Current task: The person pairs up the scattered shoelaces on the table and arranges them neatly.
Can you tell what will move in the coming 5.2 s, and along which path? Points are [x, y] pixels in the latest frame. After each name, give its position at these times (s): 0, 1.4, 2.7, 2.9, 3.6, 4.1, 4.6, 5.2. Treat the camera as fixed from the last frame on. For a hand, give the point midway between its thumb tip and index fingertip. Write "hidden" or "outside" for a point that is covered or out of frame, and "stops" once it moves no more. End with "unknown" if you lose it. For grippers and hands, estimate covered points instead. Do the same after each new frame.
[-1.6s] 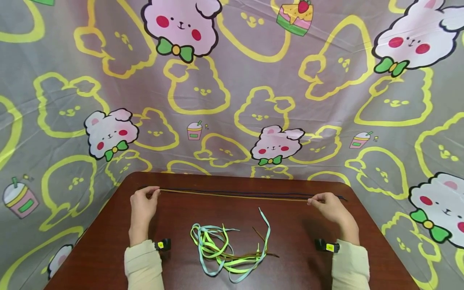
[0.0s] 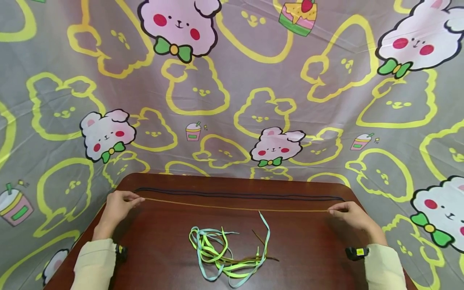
brown shoelace: [235, 209] [235, 205] [239, 201] [239, 201] [238, 199] [237, 200] [247, 204] [247, 204]
left hand: [141, 199] [135, 203] [136, 202] [138, 201] [133, 200] [168, 194] [220, 196] [241, 210]
right hand: [329, 213] [340, 212] [345, 210] [345, 211] [342, 210] [307, 205] [260, 236] [249, 235]

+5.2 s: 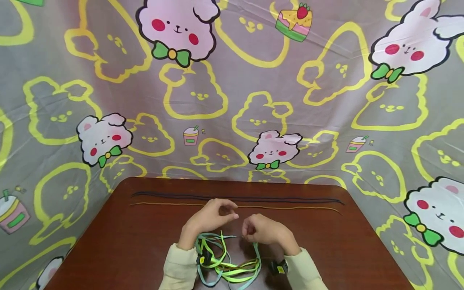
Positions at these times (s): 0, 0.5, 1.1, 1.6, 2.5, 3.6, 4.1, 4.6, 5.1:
brown shoelace: [238, 265] [244, 226] [250, 216] [247, 213] [246, 212] [232, 222] [235, 223] [235, 221] [239, 222]
left hand: [238, 213] [254, 235] [251, 223] [242, 219] [241, 219] [212, 230] [202, 229] [195, 225] [188, 223]
right hand: [247, 239] [245, 229] [275, 214] [298, 204] [311, 206] [318, 220] [322, 227] [326, 225] [341, 226]

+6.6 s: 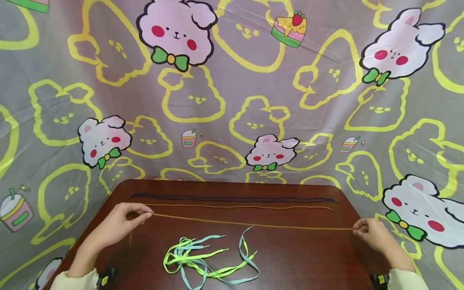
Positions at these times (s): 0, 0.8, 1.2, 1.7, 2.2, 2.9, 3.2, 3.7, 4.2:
brown shoelace: [241, 224] [242, 228] [237, 226] [233, 217] [231, 213] [232, 202] [230, 201] [232, 201] [234, 206]
left hand: [151, 216] [134, 220] [127, 219] [124, 218] [123, 217] [125, 208] [126, 207] [128, 206] [130, 199]
right hand: [355, 232] [354, 230] [353, 231] [348, 228] [343, 223] [339, 218] stops

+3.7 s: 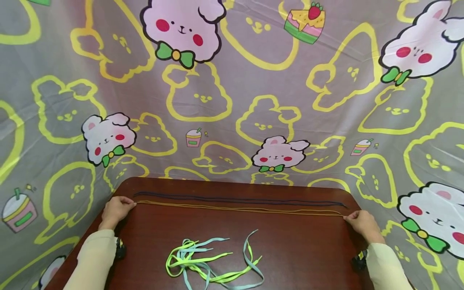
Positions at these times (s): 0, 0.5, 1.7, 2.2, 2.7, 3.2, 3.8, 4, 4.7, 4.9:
brown shoelace: [239, 210] [240, 211] [250, 217] stops
light blue shoelace: [185, 272] [185, 272] [206, 273] [203, 247] [219, 245] [238, 222] [236, 216] [234, 214] [234, 209] [236, 208]
left hand: [131, 205] [133, 198] [224, 203] [234, 208] [244, 220] [240, 233] [233, 230] [232, 228] [225, 221] [223, 221]

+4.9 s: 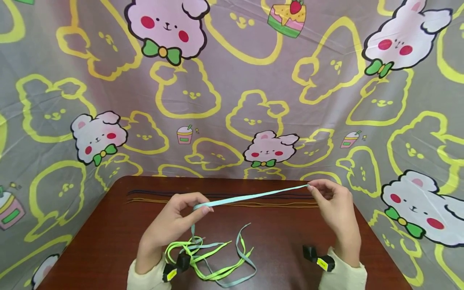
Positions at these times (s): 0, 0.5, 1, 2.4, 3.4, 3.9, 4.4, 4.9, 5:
light blue shoelace: [225, 201] [228, 197] [231, 196] [234, 203] [233, 213] stops
left hand: [210, 213] [202, 208] [189, 207] [150, 203] [153, 211] [154, 210] stops
right hand: [309, 187] [319, 187] [328, 185] [339, 202] [318, 218] [314, 215] stops

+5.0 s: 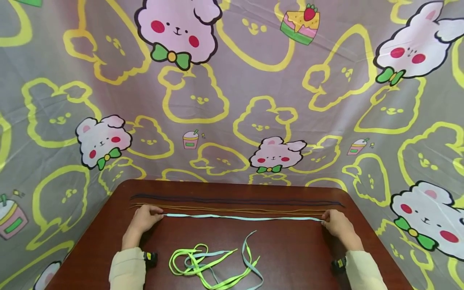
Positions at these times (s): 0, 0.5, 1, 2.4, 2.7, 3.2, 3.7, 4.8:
light blue shoelace: [249, 288] [249, 288] outside [241, 277] [239, 260] [230, 247] [222, 246] [237, 218]
left hand: [161, 214] [197, 196] [239, 207] [251, 223] [248, 220] [235, 215] [232, 214] [222, 212]
right hand: [322, 221] [261, 228] [252, 243] [264, 218] [269, 215] [280, 211] [287, 208] [309, 204]

